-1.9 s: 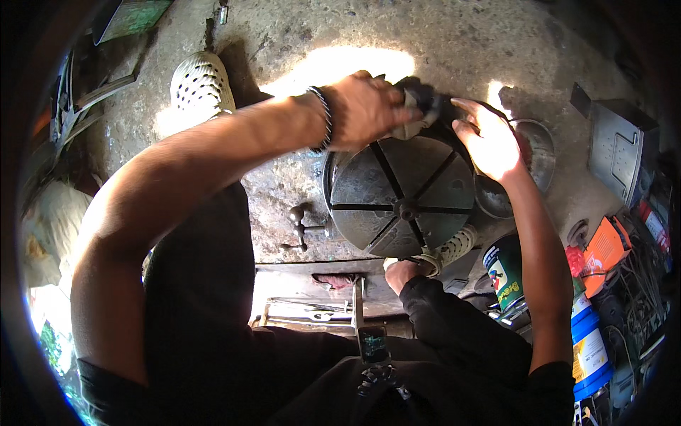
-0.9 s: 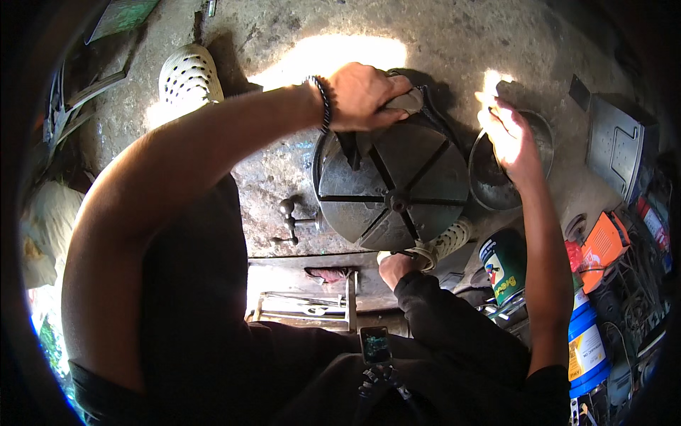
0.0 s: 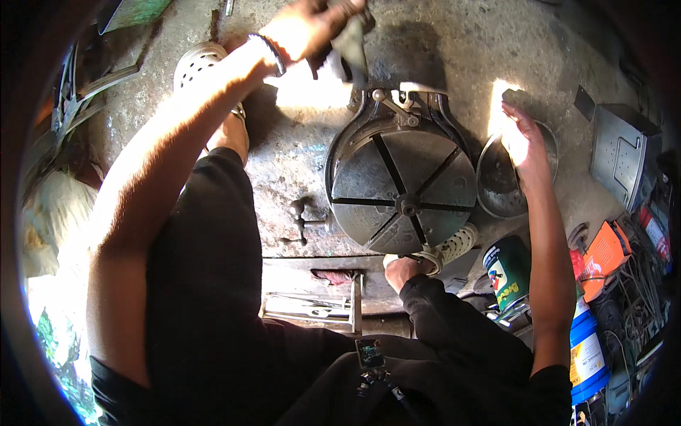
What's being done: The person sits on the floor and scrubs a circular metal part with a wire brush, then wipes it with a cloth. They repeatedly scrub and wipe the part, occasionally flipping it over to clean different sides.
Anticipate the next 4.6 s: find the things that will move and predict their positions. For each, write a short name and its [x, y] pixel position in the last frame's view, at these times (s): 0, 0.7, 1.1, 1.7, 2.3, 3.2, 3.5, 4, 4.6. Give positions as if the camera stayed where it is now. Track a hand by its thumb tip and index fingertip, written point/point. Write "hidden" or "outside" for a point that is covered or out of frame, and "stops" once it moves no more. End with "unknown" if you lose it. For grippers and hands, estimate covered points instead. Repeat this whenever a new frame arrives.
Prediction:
dirty grey-brown cloth: [349, 45] [389, 112] [290, 31] [382, 149] [326, 132] [178, 65] [127, 411] [277, 392] [346, 354]
brown sandpaper piece: [511, 154] [516, 162] [521, 177] [514, 168] [513, 172] [571, 296] [497, 285] [457, 187] [486, 207]
left hand: [368, 8]/[349, 19] [423, 90]/[401, 85] outside/[303, 8] [403, 135]/[399, 120] [333, 115]/[346, 104] unknown
right hand: [502, 118]/[498, 103] [507, 118]/[501, 108] [527, 117]/[512, 123] [514, 116]/[499, 116] [511, 117]/[496, 117] [605, 224]/[579, 186] [530, 237]/[523, 196] [473, 174]/[472, 168] [470, 151]/[505, 140]

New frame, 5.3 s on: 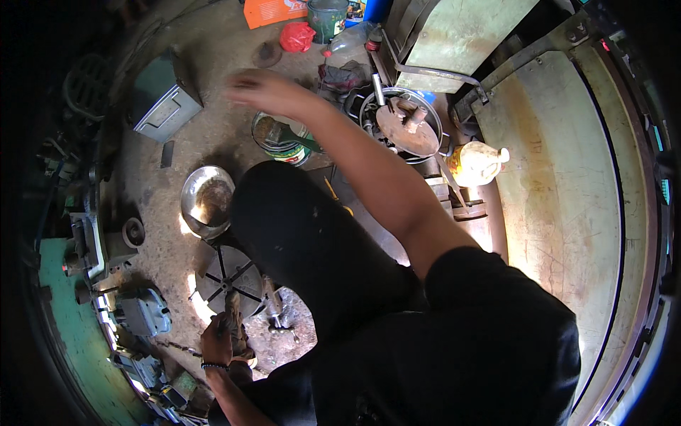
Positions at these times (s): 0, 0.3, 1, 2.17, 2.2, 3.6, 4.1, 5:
dirty grey-brown cloth: [234, 325] [251, 334] [256, 344] [271, 377] [271, 379] [236, 324] [209, 311] [208, 373]
long thin metal rod: hidden hidden hidden [333, 78] [330, 81] [345, 67] [258, 22] [176, 238]
left hand: [224, 326]/[224, 313] [236, 331]/[238, 316] [238, 345]/[243, 326] [255, 380]/[257, 367] [254, 386]/[256, 372] [223, 334]/[226, 318] [205, 329]/[197, 304] [217, 385]/[201, 364]
right hand: [228, 106]/[230, 90] [373, 204]/[372, 206] [373, 161]/[380, 154] [335, 105]/[340, 105] [331, 112]/[337, 110] [362, 93]/[358, 93] [272, 24]/[261, 29] [162, 222]/[177, 244]

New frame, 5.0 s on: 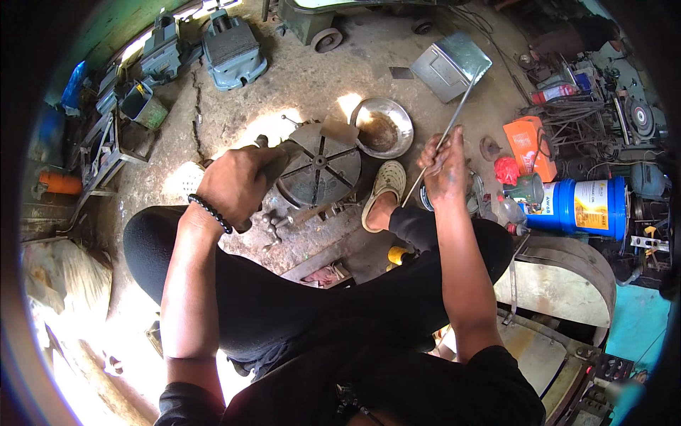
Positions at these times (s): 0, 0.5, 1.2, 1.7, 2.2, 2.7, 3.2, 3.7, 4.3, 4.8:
dirty grey-brown cloth: [272, 165] [279, 171] [284, 184] [267, 167] [279, 173] [289, 184] [296, 177] [297, 166] [293, 173] [274, 188]
long thin metal rod: [443, 138] [413, 132] [391, 144] [370, 156] [368, 177] [372, 167] [351, 165] [339, 165] [323, 164] [295, 179]
left hand: [257, 179]/[281, 153] [269, 184]/[284, 165] [270, 192]/[295, 174] [258, 181]/[273, 159] [267, 181]/[280, 170] [277, 168]/[289, 158] [299, 170]/[290, 160] [305, 166]/[296, 153] [288, 179]/[274, 171] [260, 195]/[253, 194]
right hand: [461, 129]/[435, 137] [413, 129]/[403, 122] [397, 137]/[392, 130] [386, 155]/[382, 154] [380, 186]/[383, 193] [406, 193]/[396, 175] [385, 188]/[373, 169] [358, 186]/[349, 170] [336, 182]/[338, 182] [302, 199]/[305, 197]

